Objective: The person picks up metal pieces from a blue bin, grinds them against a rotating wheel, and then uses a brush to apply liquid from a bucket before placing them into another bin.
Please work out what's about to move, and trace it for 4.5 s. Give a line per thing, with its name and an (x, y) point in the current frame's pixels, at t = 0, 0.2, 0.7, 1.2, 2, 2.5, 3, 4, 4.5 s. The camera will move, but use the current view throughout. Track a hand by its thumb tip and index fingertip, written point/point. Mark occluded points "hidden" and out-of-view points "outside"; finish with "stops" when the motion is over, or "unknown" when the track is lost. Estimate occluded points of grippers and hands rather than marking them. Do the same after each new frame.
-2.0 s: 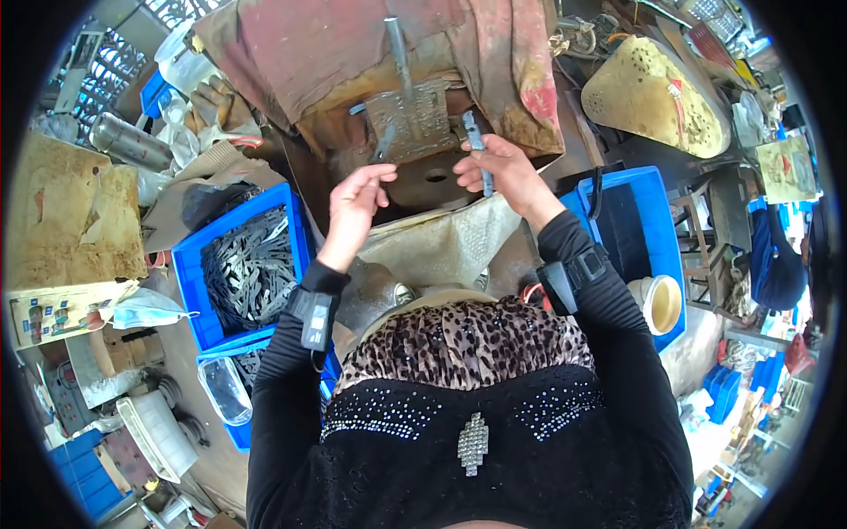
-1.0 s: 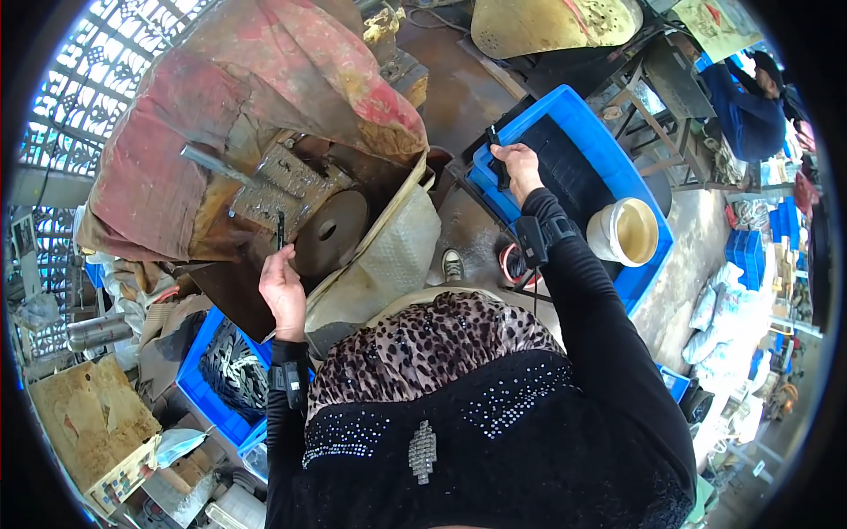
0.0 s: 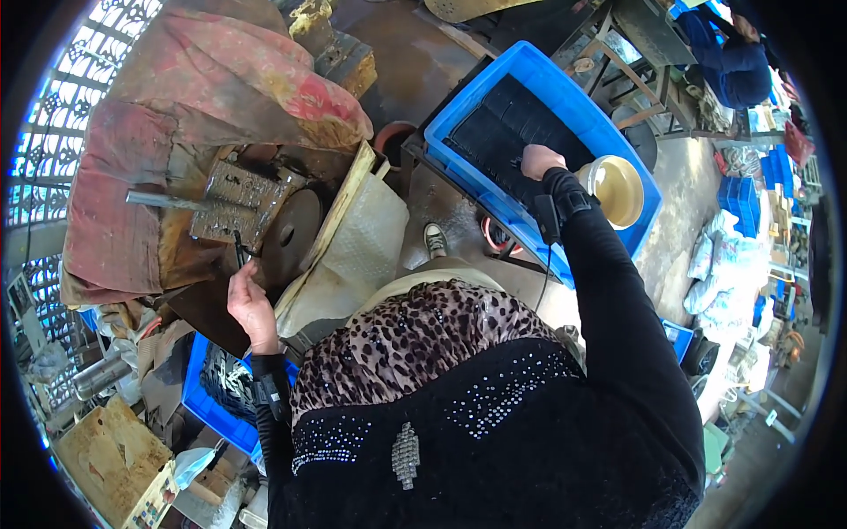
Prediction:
flat dark metal blade: (519, 163) (519, 173) (560, 170) (606, 169) (607, 200) (595, 167) (544, 188) (510, 94) (495, 104)
flat dark metal blade: (241, 251) (239, 254) (239, 254) (241, 253) (244, 248) (244, 249) (243, 256) (246, 271) (248, 268)
left hand: (246, 276)/(250, 262) (247, 280)/(250, 265) (248, 280)/(250, 264) (247, 281)/(250, 265) (247, 275)/(252, 261) (249, 277)/(253, 262) (248, 283)/(251, 267) (251, 298)/(256, 281) (253, 297)/(258, 280)
right hand: (526, 167)/(528, 160) (529, 177)/(531, 175) (535, 173)/(536, 173) (608, 181)/(612, 182) (606, 203)/(615, 209) (598, 181)/(592, 186) (549, 182)/(552, 184) (502, 95)/(506, 107) (494, 96)/(501, 106)

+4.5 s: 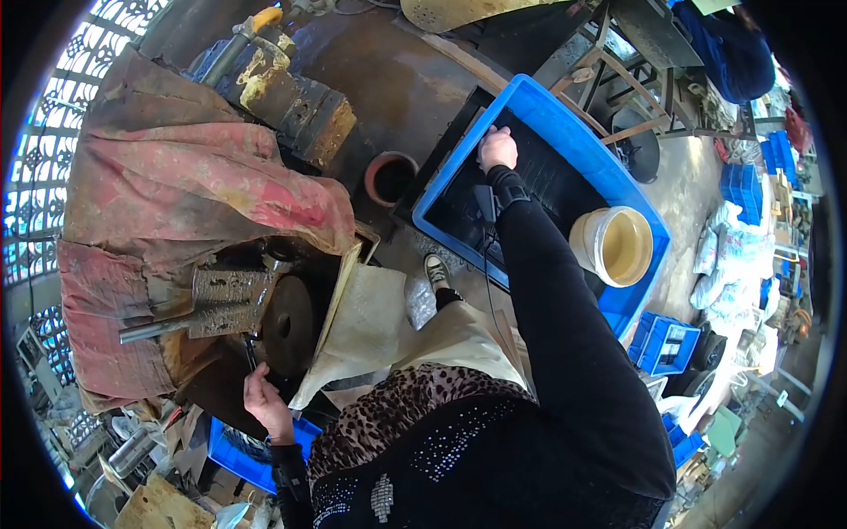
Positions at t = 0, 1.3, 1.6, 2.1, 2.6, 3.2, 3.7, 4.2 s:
flat dark metal blade: (251, 354) (248, 353) (248, 358) (232, 380) (247, 379) (244, 379) (241, 377) hidden
left hand: (261, 381)/(263, 365) (258, 377)/(259, 363) (260, 374)/(260, 359) (250, 398)/(243, 387) (263, 396)/(255, 384) stops
right hand: (485, 128)/(493, 137) (478, 146)/(506, 137) (486, 112)/(494, 106) (131, 302)/(129, 253) (131, 299)/(141, 279) stops

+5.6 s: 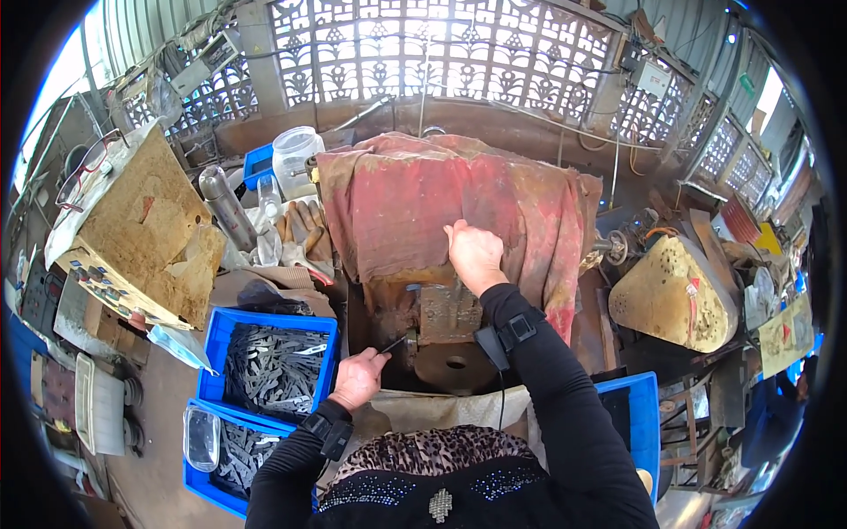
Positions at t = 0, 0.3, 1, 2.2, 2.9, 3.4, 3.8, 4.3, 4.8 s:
hinged metal grinding jig with lever handle: (453, 305) (452, 306) (454, 309) (465, 368) (465, 368) (464, 367) (458, 364) (450, 323) (449, 318)
flat dark metal blade: (392, 346) (391, 347) (388, 349) (418, 330) (434, 330) (448, 340) (445, 344) hidden hidden
flat dark metal blade: hidden hidden hidden hidden (472, 409) (468, 439) (465, 450) (478, 252) (480, 203)
right hand: (447, 231)/(462, 239) (448, 230)/(462, 238) (449, 231)/(463, 235) (471, 430)/(475, 418) (476, 414)/(478, 402) (462, 449)/(465, 432) (465, 440)/(464, 432) (474, 262)/(485, 247) (471, 213)/(487, 199)

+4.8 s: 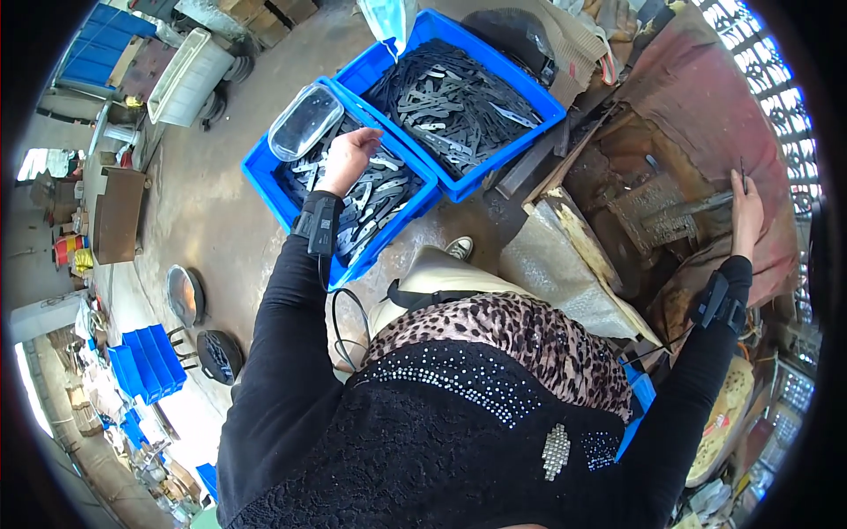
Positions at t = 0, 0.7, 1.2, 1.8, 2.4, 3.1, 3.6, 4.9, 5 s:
flat dark metal blade: (742, 175) (661, 277) (654, 278) (653, 280) (656, 281) (656, 273) (655, 267) (647, 269) (646, 266)
flat dark metal blade: hidden hidden hidden hidden (333, 179) (322, 170) (315, 164) (612, 192) (609, 194)
left hand: (373, 147)/(381, 135) (434, 126)/(438, 122) (357, 174)/(357, 167) (365, 192)/(357, 172) (338, 186)/(336, 176) (358, 167)/(346, 166) (322, 156)/(324, 156) (598, 186)/(601, 181) (594, 189)/(595, 184)
right hand: (736, 172)/(745, 178) (657, 277)/(660, 278) (651, 281)/(654, 282) (651, 282)/(653, 283) (652, 283)/(655, 286) (649, 286)/(656, 286) (649, 278)/(644, 284) (642, 276)/(641, 279) (642, 275)/(641, 278)

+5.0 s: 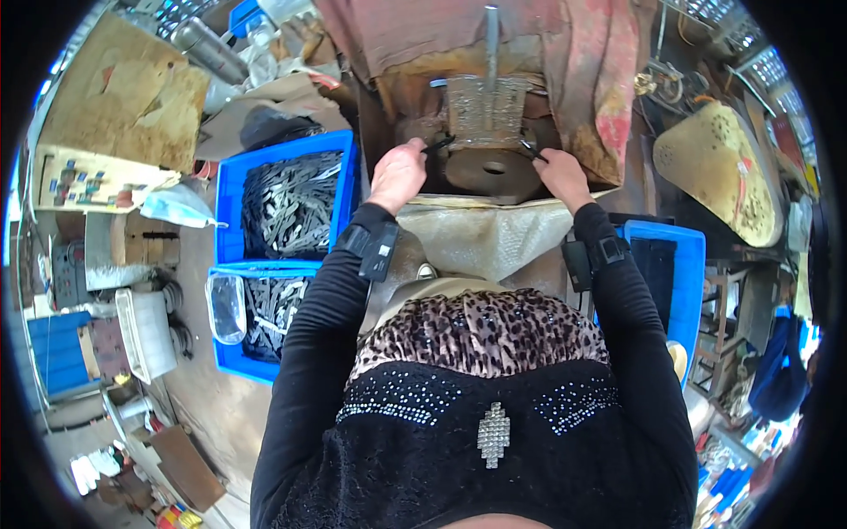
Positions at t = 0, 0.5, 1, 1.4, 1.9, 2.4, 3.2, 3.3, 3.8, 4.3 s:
flat dark metal blade: (533, 151) (537, 154) (525, 146) (524, 142) (489, 109) (486, 5) (482, 14) (483, 10) stops
right hand: (536, 162)/(541, 163) (539, 163)/(545, 165) (531, 162)/(535, 163) (516, 162)/(518, 160) (502, 121)/(508, 119) (481, 10)/(496, 6) (484, 20)/(502, 21) (486, 19)/(499, 18) (484, 13)/(495, 11) (483, 13)/(494, 13)

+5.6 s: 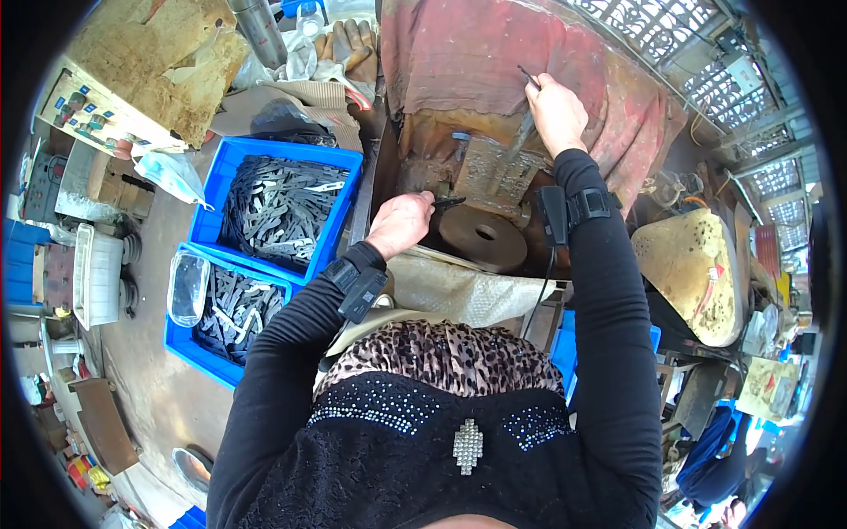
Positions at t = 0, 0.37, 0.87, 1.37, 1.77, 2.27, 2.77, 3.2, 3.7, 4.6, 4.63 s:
hinged metal grinding jig with lever handle: (503, 168) (502, 168) (500, 171) (502, 171) (498, 194) (507, 239) (506, 245) (506, 245) (506, 245) (505, 237) (504, 234)
flat dark metal blade: hidden hidden hidden hidden hidden hidden hidden (515, 221) (515, 253) hidden hidden
flat dark metal blade: (529, 78) (531, 78) (533, 78) (532, 75) (541, 175) (473, 336) (533, 265) (546, 233) (524, 264) (478, 333) (480, 329)
flat dark metal blade: (447, 202) (447, 206) (448, 207) (448, 194) (442, 147) (456, 186) (449, 179) (460, 178) (474, 178) (481, 203) (483, 203)
left hand: (430, 209)/(425, 211) (431, 212)/(426, 213) (433, 214)/(429, 214) (428, 207)/(432, 202) (421, 182)/(443, 165) (434, 196)/(436, 198) (440, 191)/(434, 196) (503, 232)/(497, 229) (447, 195)/(472, 176) (437, 196)/(460, 191) (432, 192)/(453, 184)
right hand: (529, 85)/(539, 87) (529, 87)/(540, 89) (530, 87)/(541, 89) (530, 84)/(542, 87) (531, 192)/(541, 190) (482, 313)/(489, 314) (514, 287)/(515, 277) (539, 224)/(536, 215) (515, 276)/(512, 269) (480, 317)/(489, 311) (484, 311)/(491, 305)

